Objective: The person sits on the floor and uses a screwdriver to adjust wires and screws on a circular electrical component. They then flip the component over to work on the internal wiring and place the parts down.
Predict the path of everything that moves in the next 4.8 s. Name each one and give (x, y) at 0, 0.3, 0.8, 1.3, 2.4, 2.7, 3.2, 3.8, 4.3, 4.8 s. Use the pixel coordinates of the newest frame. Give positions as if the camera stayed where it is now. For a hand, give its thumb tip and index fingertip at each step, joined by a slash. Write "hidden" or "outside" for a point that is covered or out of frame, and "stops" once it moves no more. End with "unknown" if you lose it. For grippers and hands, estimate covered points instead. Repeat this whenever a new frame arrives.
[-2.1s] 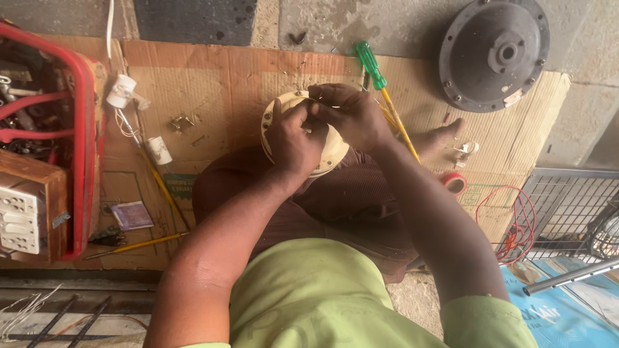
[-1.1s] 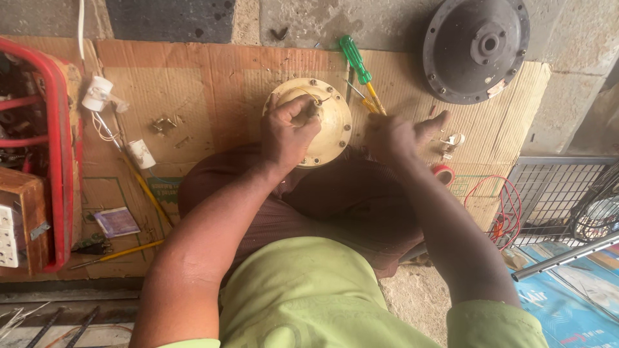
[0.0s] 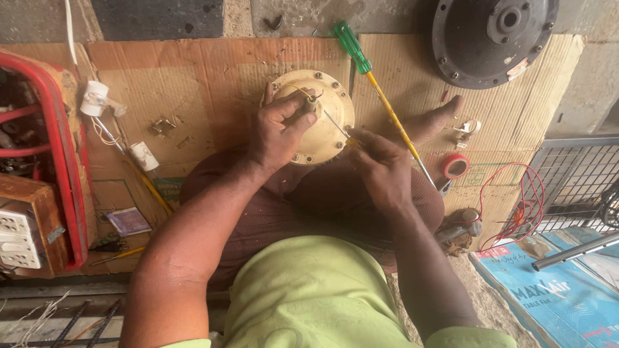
cream fan motor cover: (308, 117) (318, 107) (327, 101) (326, 97) (349, 94) (352, 91) (358, 119) (339, 123) (343, 112) (338, 108)
small yellow-handled screwdriver: (352, 141) (364, 122) (376, 112) (373, 104) (419, 100) (423, 97) (438, 146) (410, 161) (410, 137) (400, 130)
left hand: (316, 113)/(318, 93) (326, 105)/(328, 85) (330, 103)/(334, 80) (330, 96)/(335, 80) (353, 94)/(357, 77) (356, 92)/(358, 71) (361, 116)/(362, 97) (340, 119)/(342, 101) (343, 108)/(348, 86) (341, 102)/(345, 85)
right hand: (348, 148)/(349, 132) (353, 138)/(355, 126) (359, 133)/(360, 123) (359, 127)/(358, 117) (382, 125)/(377, 116) (383, 122)/(379, 114) (385, 143)/(376, 133) (371, 148)/(366, 137) (374, 140)/(368, 130) (371, 136)/(365, 127)

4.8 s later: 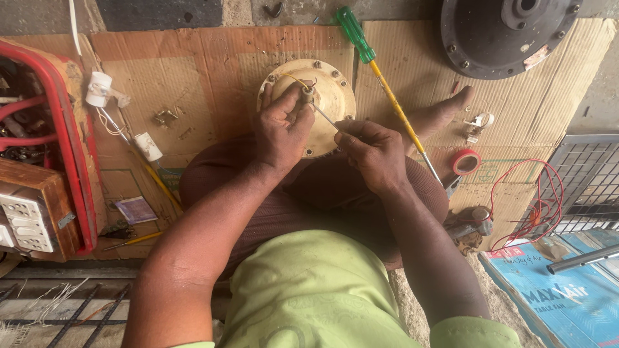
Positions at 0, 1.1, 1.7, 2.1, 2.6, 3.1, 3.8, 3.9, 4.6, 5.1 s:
cream fan motor cover: (307, 108) (301, 125) (296, 115) (297, 108) (297, 99) (306, 100) (294, 131) (296, 131) (318, 125) (296, 145)
small yellow-handled screwdriver: (340, 132) (335, 146) (331, 138) (332, 132) (330, 125) (337, 123) (330, 149) (331, 149) (358, 147) (379, 145)
left hand: (309, 101)/(313, 84) (302, 120)/(306, 101) (299, 111)/(301, 90) (299, 107)/(303, 86) (300, 97)/(297, 76) (305, 99)/(306, 79) (293, 118)/(288, 112) (301, 119)/(294, 104) (311, 97)/(302, 114) (289, 120)/(295, 112)
right hand: (340, 136)/(337, 127) (334, 148)/(330, 138) (329, 142)/(327, 133) (329, 137)/(329, 127) (329, 129)/(328, 119) (337, 125)/(332, 116) (328, 143)/(322, 133) (328, 143)/(322, 134) (360, 148)/(355, 137) (386, 156)/(413, 130)

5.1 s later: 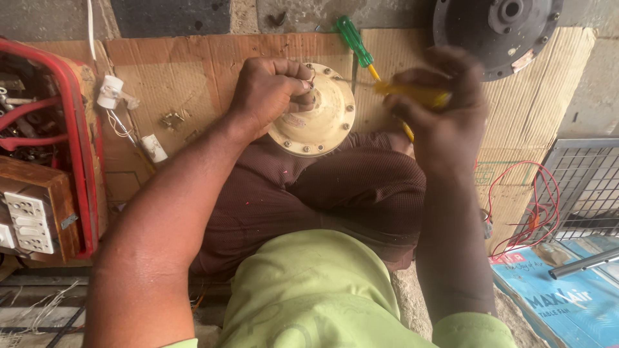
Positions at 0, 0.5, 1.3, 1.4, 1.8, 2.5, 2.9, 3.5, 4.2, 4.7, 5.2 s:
cream fan motor cover: (309, 109) (285, 107) (281, 100) (280, 98) (281, 96) (294, 115) (296, 124) (293, 136) (305, 112) (304, 102) (278, 134)
small yellow-handled screwdriver: (389, 89) (321, 72) (313, 42) (316, 42) (324, 58) (336, 83) (375, 126) (320, 118) (331, 82) (325, 72) (326, 122)
left hand: (303, 85)/(308, 79) (279, 83)/(287, 77) (275, 79)/(285, 73) (274, 77)/(284, 70) (275, 77)/(286, 66) (304, 97)/(298, 97) (302, 96)/(294, 97) (286, 100)/(282, 102) (301, 73)/(296, 76) (298, 57)/(275, 39) (280, 91)/(260, 79)
right hand: (395, 100)/(419, 71) (320, 75)/(330, 54) (313, 23)/(323, 19) (318, 23)/(326, 23) (332, 42)/(336, 48) (342, 65)/(343, 73) (372, 126)/(389, 124) (298, 124)/(295, 99) (311, 104)/(313, 74) (300, 91)/(302, 57) (305, 130)/(314, 122)

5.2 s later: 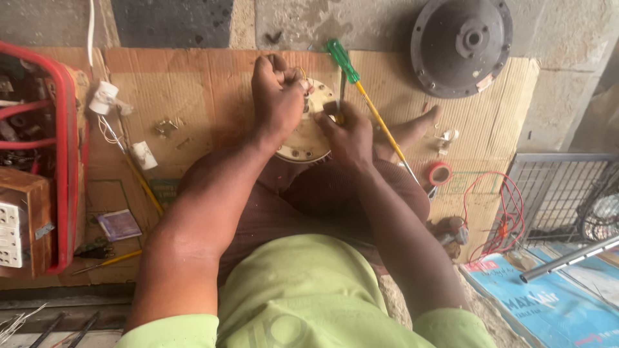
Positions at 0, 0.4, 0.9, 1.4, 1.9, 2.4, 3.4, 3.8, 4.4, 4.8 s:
cream fan motor cover: (299, 120) (291, 100) (295, 86) (297, 95) (293, 93) (296, 93) (313, 113) (320, 120) (305, 111) (299, 104)
small yellow-handled screwdriver: (340, 114) (319, 86) (328, 64) (332, 124) (319, 121) (322, 120) (328, 136) (332, 145) (356, 112) (350, 103)
left hand: (303, 79)/(287, 66) (289, 57)/(268, 44) (295, 45)/(275, 33) (298, 58)/(279, 47) (295, 56)/(275, 46) (299, 56)/(279, 44) (314, 69)/(300, 68) (316, 76)/(299, 63) (304, 78)/(292, 60) (283, 73)/(273, 59)
right hand: (320, 121)/(328, 115) (295, 95)/(301, 88) (302, 80)/(310, 77) (324, 126)/(329, 107) (321, 115)/(314, 112) (324, 114)/(317, 112) (333, 126)/(323, 121) (339, 137)/(332, 133) (348, 106)/(354, 91) (337, 101)/(337, 102)

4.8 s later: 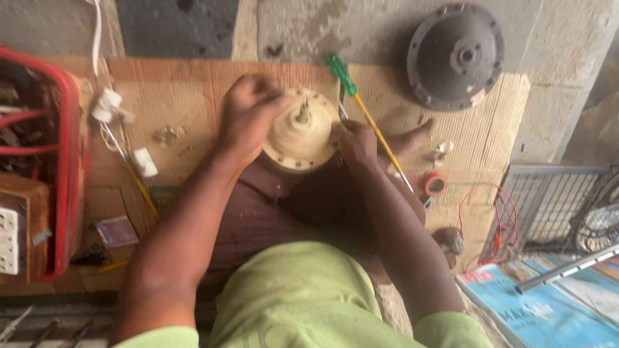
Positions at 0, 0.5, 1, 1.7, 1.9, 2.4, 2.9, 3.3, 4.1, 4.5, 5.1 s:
cream fan motor cover: (299, 128) (290, 129) (252, 81) (248, 70) (240, 76) (233, 80) (237, 86) (224, 59) (223, 118) (220, 105) (206, 51)
fan motor body with pink-ringed stator: hidden (293, 161) (263, 113) (260, 98) (254, 103) (247, 110) (251, 116) (236, 84) (235, 137) (234, 129) (225, 96)
small yellow-handled screwdriver: (347, 124) hidden hidden (341, 110) stops
left hand: (284, 98)/(275, 86) (261, 118)/(266, 113) (235, 98)/(238, 85) (235, 89)/(230, 81) (220, 96)/(216, 87) (212, 95)/(207, 77) (214, 102)/(210, 91) (210, 69)/(216, 67) (219, 131)/(219, 119) (217, 122)/(221, 101) (197, 77)/(179, 47)
right hand: (335, 122)/(335, 122) (332, 113)/(328, 111) (296, 91)/(288, 81) (313, 67)/(287, 65) (313, 78)/(292, 81) (296, 68)/(286, 68) (294, 72)/(284, 73) (281, 57)/(276, 56) (289, 116)/(270, 109) (275, 106)/(268, 96) (269, 81)/(268, 51)

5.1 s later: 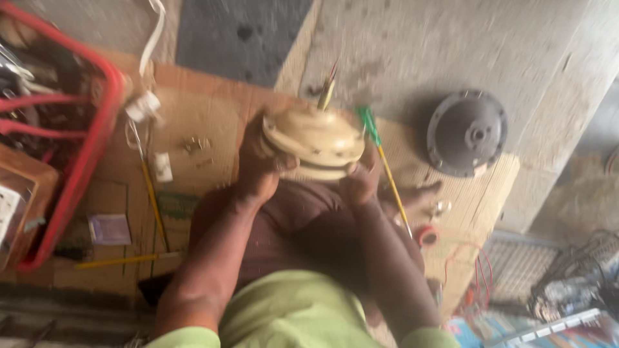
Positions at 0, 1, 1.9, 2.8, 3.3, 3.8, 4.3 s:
cream fan motor cover: (313, 136) (295, 116) (304, 105) (295, 155) (301, 139) (353, 117) (395, 112)
fan motor body with pink-ringed stator: (309, 170) (297, 142) (304, 140) (291, 189) (293, 164) (295, 139) (295, 139)
left hand: (292, 151)/(277, 118) (278, 124)/(274, 110) (279, 124)/(274, 87) (258, 143)/(267, 139) (276, 130)/(278, 126) (297, 139)/(296, 120) (247, 156)/(243, 145)
right hand: (350, 163)/(346, 131) (323, 133)/(311, 119) (330, 130)/(321, 112) (332, 152)/(315, 141) (335, 135)/(329, 129) (425, 135)/(406, 115) (401, 125)/(412, 105)

